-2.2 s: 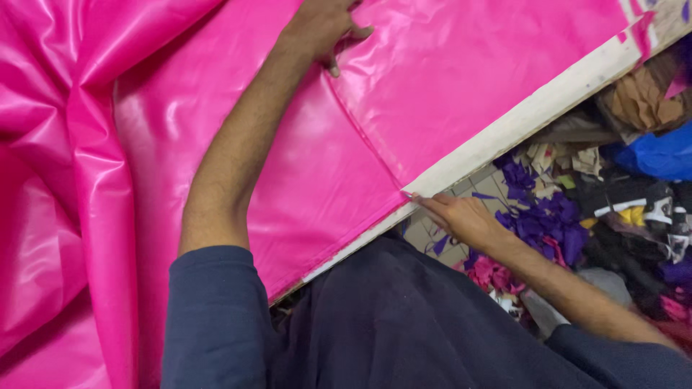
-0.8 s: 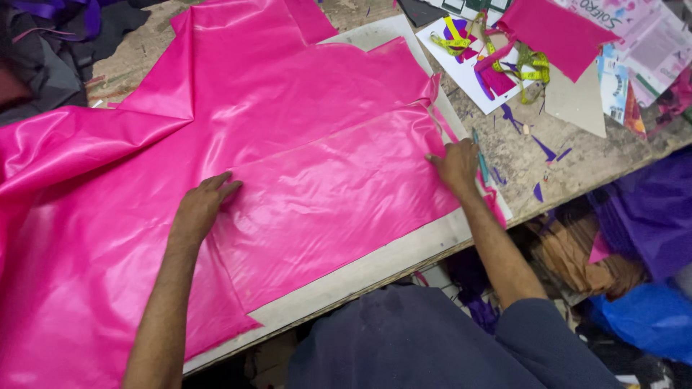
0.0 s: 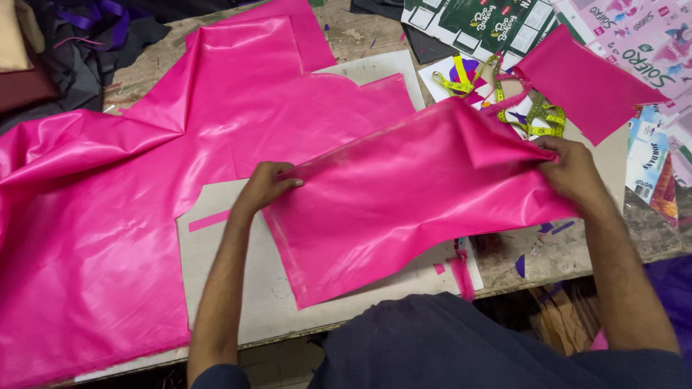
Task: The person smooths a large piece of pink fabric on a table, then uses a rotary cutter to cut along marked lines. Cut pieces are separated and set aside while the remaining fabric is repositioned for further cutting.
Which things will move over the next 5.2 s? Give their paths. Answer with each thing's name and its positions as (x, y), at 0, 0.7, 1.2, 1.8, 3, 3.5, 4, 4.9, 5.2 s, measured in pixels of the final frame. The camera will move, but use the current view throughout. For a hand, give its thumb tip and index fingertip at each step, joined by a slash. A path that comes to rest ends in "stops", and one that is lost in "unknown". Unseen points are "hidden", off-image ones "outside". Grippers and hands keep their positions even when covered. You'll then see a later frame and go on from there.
large pink fabric sheet: (124, 205) (124, 205) (124, 205) (124, 205) (134, 226) (104, 234) (106, 288) (197, 284) (217, 267)
pink fabric panel: (405, 194) (343, 231) (491, 158) (601, 170) (617, 174) stops
left hand: (300, 184)/(295, 176) (300, 180)/(291, 190) (385, 139)/(382, 106) (208, 245)/(132, 267) (72, 351)/(60, 383) (43, 329)/(35, 342) outside (99, 316)/(54, 310) (124, 173)/(77, 137)
right hand: (526, 159)/(526, 149) (406, 209)/(411, 197) (553, 189)/(551, 173) (605, 186)/(650, 174) (420, 103)/(433, 95) (437, 36)/(439, 34) (568, 130)/(578, 103) (517, 213)/(526, 190) (384, 158)/(382, 141)

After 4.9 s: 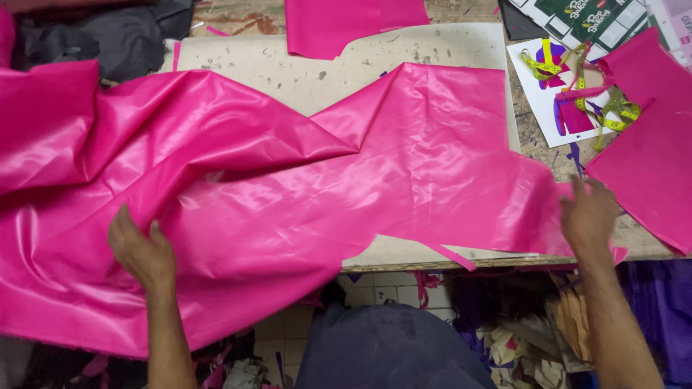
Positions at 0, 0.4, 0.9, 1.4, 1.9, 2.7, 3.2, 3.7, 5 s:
large pink fabric sheet: (249, 211) (261, 195) (251, 161) (250, 165) (286, 164) (286, 164) (296, 162) (304, 159) (296, 165)
left hand: (157, 221)/(121, 205) (195, 91)/(158, 46) (105, 53)/(75, 32) (236, 86)/(251, 60) (247, 70)/(233, 39) (372, 181)/(358, 139) (385, 160)/(360, 119) (387, 138)/(363, 103) (375, 96)/(359, 64)
right hand: (557, 198)/(570, 178) (444, 125)/(446, 108) (446, 124)/(455, 106) (442, 123)/(451, 103) (436, 116)/(454, 95) (578, 243)/(603, 234) (579, 227)/(594, 231) (586, 231)/(601, 231) (572, 224)/(588, 213)

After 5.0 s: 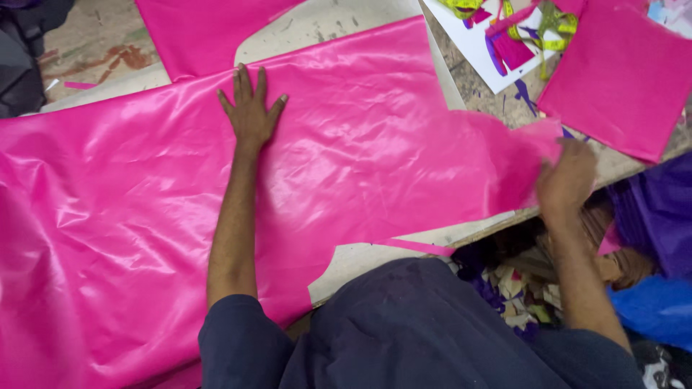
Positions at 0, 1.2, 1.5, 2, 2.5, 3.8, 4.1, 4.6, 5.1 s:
large pink fabric sheet: (232, 200) (238, 237) stops
pink fabric panel with chalk lines: (211, 30) (211, 30) outside outside outside (288, 127) (285, 132) (290, 127) (292, 121)
left hand: (289, 93)/(259, 61) (99, 101)/(59, 82) (262, 8)/outside outside outside (145, 156)/(129, 146) (142, 163)/(132, 159) (144, 160)/(136, 161) (152, 159)/(145, 160)
right hand: (537, 161)/(549, 145) (382, 56)/(385, 28) outside outside (256, 26)/outside (449, 157)/(447, 119) (455, 159)/(460, 156) (445, 161)/(450, 161) (451, 146)/(456, 138)

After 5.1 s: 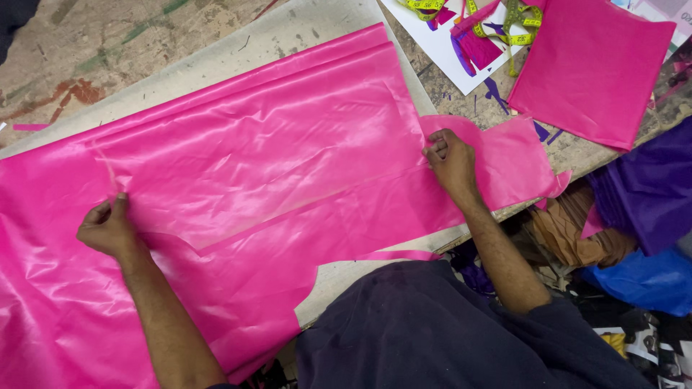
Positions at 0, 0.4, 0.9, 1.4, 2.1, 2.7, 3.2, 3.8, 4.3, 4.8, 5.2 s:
pink fabric panel with chalk lines: (259, 146) (264, 147) (258, 148) (261, 152) (256, 147) (247, 144) (248, 140) (248, 159) (278, 140) (281, 140) (279, 146)
left hand: (122, 195)/(114, 197) (125, 194)/(114, 193) (115, 191)/(86, 187) (86, 144)/(89, 160) (95, 140)/(90, 145) (97, 145)/(89, 149) (89, 152)/(81, 156) (91, 158)/(82, 154) (98, 151)/(91, 152) (105, 147)/(97, 148) (104, 146)/(93, 149)
right hand: (427, 150)/(431, 141) (427, 154)/(431, 146) (421, 159)/(428, 135) (385, 50)/(377, 36) (389, 37)/(387, 33) (393, 36)/(383, 12) (324, 75)/(354, 42) (340, 67)/(367, 38) (341, 55)/(366, 31) (343, 56)/(368, 31) (349, 59)/(371, 32)

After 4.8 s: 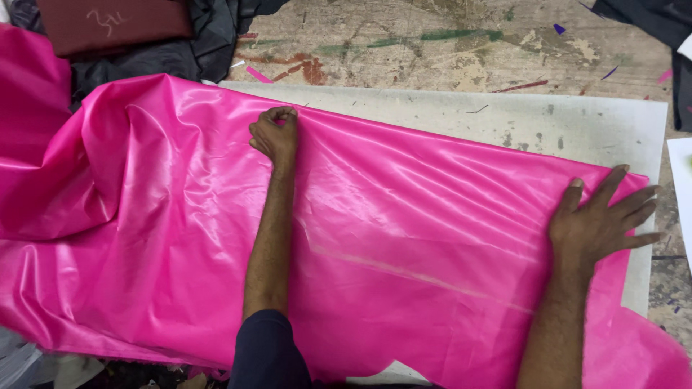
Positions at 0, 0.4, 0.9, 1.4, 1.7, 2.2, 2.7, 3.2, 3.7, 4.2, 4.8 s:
left hand: (295, 113)/(289, 110) (295, 112)/(286, 110) (439, 184)/(419, 138) (382, 166)/(379, 118) (362, 154)/(355, 103) (358, 156)/(356, 106) (354, 156)/(351, 107) (352, 158)/(348, 109) (341, 137)/(336, 99) (328, 119)/(321, 105) (324, 117)/(306, 87)
right hand: (576, 178)/(625, 167) (577, 180)/(627, 168) (576, 176)/(628, 167) (578, 172)/(630, 161) (578, 171)/(629, 161) (456, 212)/(501, 178) (499, 168)/(551, 144) (557, 169)/(617, 161) (566, 170)/(625, 164) (568, 167)/(626, 158) (570, 166)/(626, 158)

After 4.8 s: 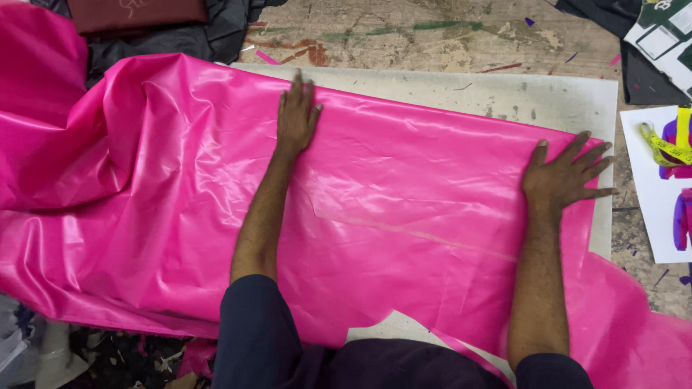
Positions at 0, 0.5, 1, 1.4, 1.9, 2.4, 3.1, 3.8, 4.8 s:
pink fabric panel with chalk lines: (432, 178) (430, 177) (426, 176) (413, 167) stops
left hand: (323, 101)/(307, 73) (304, 84)/(294, 84) (302, 86)/(291, 82) (440, 144)/(450, 117) (518, 167)/(519, 130) (503, 157)/(511, 122) (539, 199)/(569, 132) (515, 212)/(566, 134) (510, 202)/(565, 125)
right hand: (542, 142)/(589, 135) (542, 142)/(589, 135) (542, 143)/(591, 136) (541, 141)/(591, 137) (536, 140)/(597, 128) (498, 261)/(542, 228) (485, 272)/(533, 226) (516, 328)/(535, 276) (573, 376)/(585, 359)

